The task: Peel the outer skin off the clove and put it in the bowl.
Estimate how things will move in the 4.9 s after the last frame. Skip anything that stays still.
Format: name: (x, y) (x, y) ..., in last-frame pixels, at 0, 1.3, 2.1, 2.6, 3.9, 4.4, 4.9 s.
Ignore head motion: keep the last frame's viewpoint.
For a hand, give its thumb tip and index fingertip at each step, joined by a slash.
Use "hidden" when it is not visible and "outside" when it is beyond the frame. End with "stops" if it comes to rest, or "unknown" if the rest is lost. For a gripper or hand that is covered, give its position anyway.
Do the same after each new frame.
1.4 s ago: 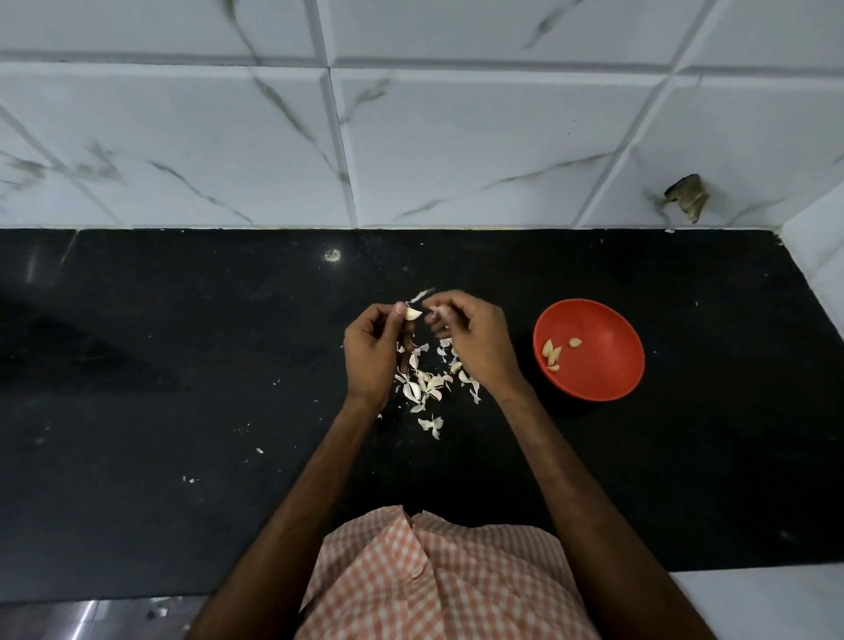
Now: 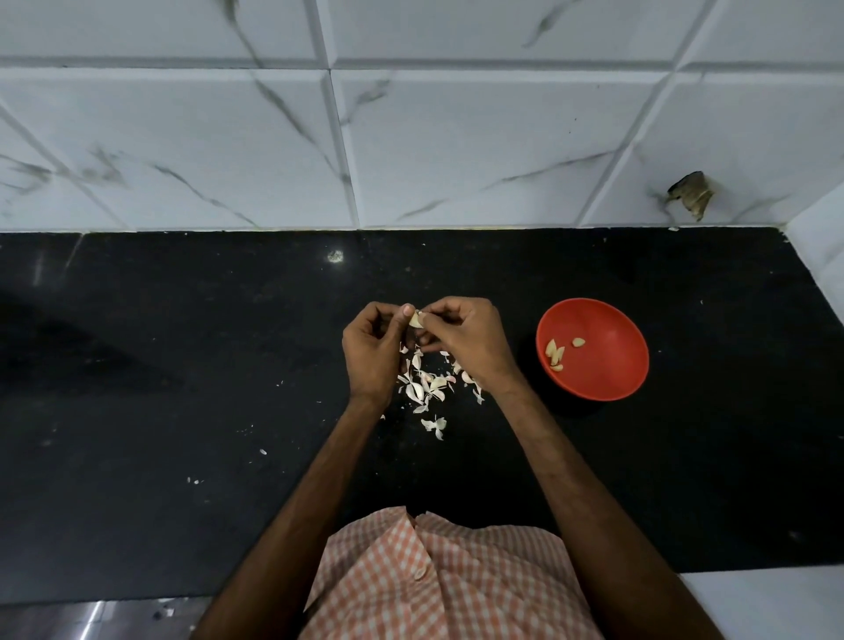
left hand: (406, 310)/(408, 317) (425, 328)/(420, 316) (419, 314)/(405, 298) (406, 311)/(401, 300) (414, 314)/(413, 302) (416, 316)/(415, 305) (422, 327)/(428, 318)
right hand: (422, 317)/(419, 317) (429, 317)/(427, 320) (442, 311)/(439, 317) (421, 319)/(420, 296) (441, 317)/(449, 328) (432, 311)/(432, 306) (434, 331)/(432, 322)

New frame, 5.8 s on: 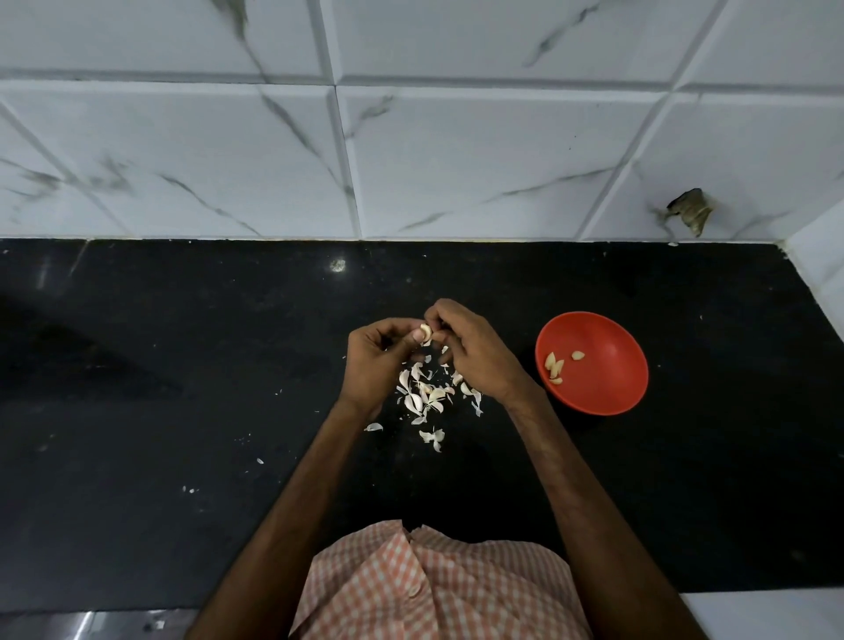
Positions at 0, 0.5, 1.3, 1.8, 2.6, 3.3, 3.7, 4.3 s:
garlic clove: (426, 333) (429, 336) (430, 338) (428, 329) (408, 319) (416, 321) (416, 314) (419, 321)
left hand: (420, 335)/(427, 327) (426, 340)/(432, 335) (427, 343)/(434, 337) (423, 333)/(433, 330) (406, 320)/(411, 314) (409, 315)/(404, 324) (412, 321)/(408, 318) (420, 329)/(414, 330)
right hand: (443, 335)/(433, 334) (429, 342)/(429, 318) (431, 341)/(428, 324) (442, 328)/(426, 316) (439, 333)/(429, 326) (426, 324)/(428, 323) (433, 324)/(432, 322) (423, 338)/(430, 336)

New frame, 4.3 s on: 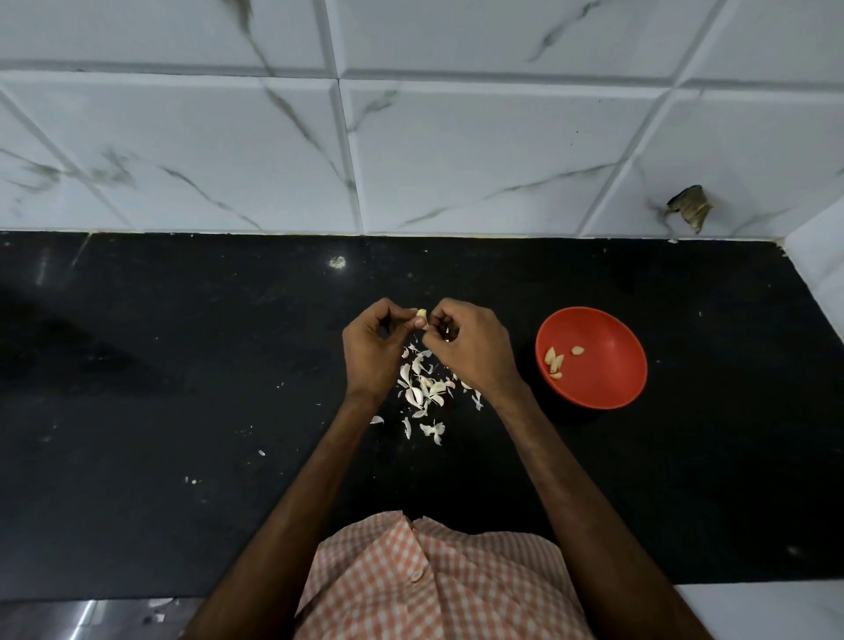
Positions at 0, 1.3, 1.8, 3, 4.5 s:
garlic clove: (421, 314) (403, 312) (426, 325) (573, 342) (573, 342)
left hand: (421, 321)/(416, 323) (399, 317)/(403, 303) (422, 332)/(427, 318) (417, 361)/(423, 347) (414, 304)/(417, 304)
right hand: (424, 331)/(431, 329) (434, 345)/(439, 344) (468, 314)/(433, 312) (455, 404)/(459, 360) (412, 268)/(417, 289)

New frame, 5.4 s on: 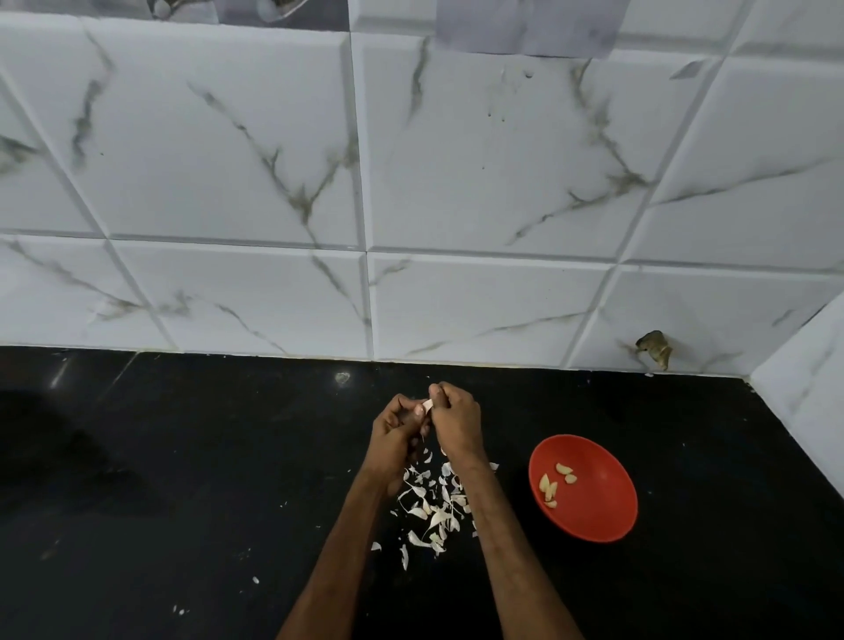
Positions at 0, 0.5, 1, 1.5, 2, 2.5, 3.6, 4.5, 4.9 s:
garlic clove: (427, 405) (424, 394) (420, 387) (423, 387) (432, 384) (419, 369) (423, 372) (426, 361) (420, 356)
left hand: (423, 409)/(428, 415) (421, 396)/(434, 399) (413, 389)/(424, 389) (420, 387)/(428, 391) (433, 388)/(440, 395) (417, 371)/(425, 368) (419, 363)/(427, 374) (414, 360)/(424, 363) (419, 361)/(420, 363)
right hand: (434, 389)/(430, 411) (433, 376)/(428, 403) (428, 380)/(429, 381) (427, 375)/(427, 378) (442, 379)/(437, 378) (435, 384)/(429, 384) (434, 371)/(428, 379) (425, 365)/(429, 357) (425, 363)/(418, 361)

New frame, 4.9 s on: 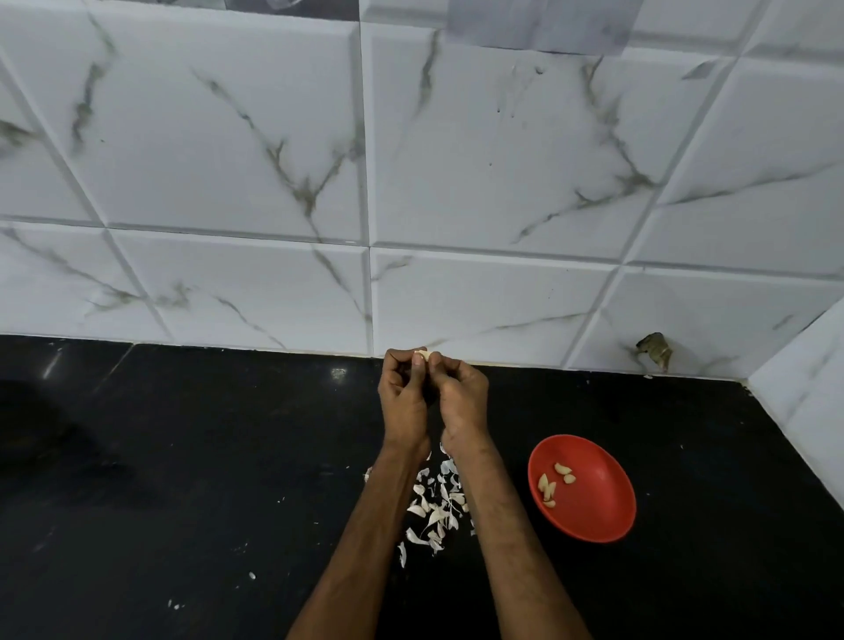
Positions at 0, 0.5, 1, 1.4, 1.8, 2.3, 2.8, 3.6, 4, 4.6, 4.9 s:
garlic clove: (423, 354) (431, 351) (429, 355) (433, 356) (435, 354) (445, 348) (430, 347) (421, 351) (421, 353) (409, 369) (435, 383)
left hand: (422, 358)/(423, 361) (420, 353)/(432, 352) (416, 354)/(421, 357) (421, 355)/(426, 357) (423, 353)/(429, 356) (425, 353)/(431, 360) (420, 354)/(421, 335) (416, 360)/(421, 350) (419, 357)/(425, 353) (404, 376)/(411, 364) (428, 388)/(426, 372)
right hand: (428, 360)/(422, 358) (437, 358)/(443, 358) (441, 360)/(440, 359) (444, 362)/(444, 361) (437, 360)/(443, 357) (445, 347)/(444, 344) (433, 354)/(428, 354) (428, 350)/(429, 347) (431, 352)/(431, 352) (431, 396)/(420, 389) (465, 373)/(431, 368)

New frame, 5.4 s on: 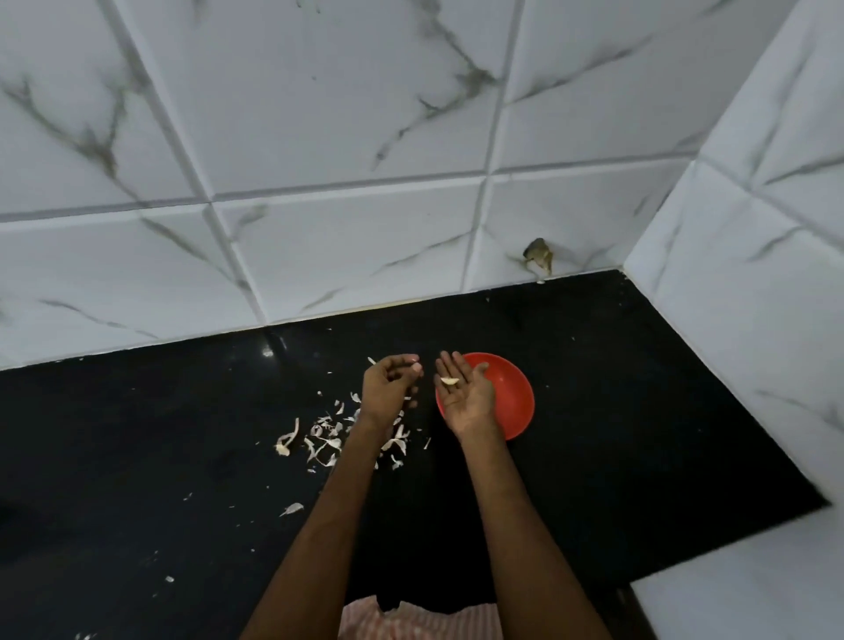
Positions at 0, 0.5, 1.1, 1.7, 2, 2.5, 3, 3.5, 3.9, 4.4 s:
garlic clove: (450, 381) (462, 403) stops
garlic clove: hidden hidden hidden hidden (327, 459) (333, 437) (320, 414) (326, 405) (324, 389) (321, 389)
left hand: (416, 371)/(416, 363) (336, 431)/(334, 417) (340, 459)/(336, 454) (303, 463)/(312, 456) (305, 465)/(313, 461) (320, 480)/(324, 479) (319, 424)/(322, 417) (322, 409)/(327, 412) (323, 396)/(326, 397) (322, 395)/(332, 395)
right hand: (474, 363)/(444, 354) (390, 430)/(389, 414) (363, 453)/(357, 442) (325, 483)/(325, 467) (329, 467)/(318, 456) (334, 440)/(339, 435) (326, 415)/(327, 411) (330, 407)/(336, 405) (327, 393)/(330, 387) (328, 385)/(325, 386)

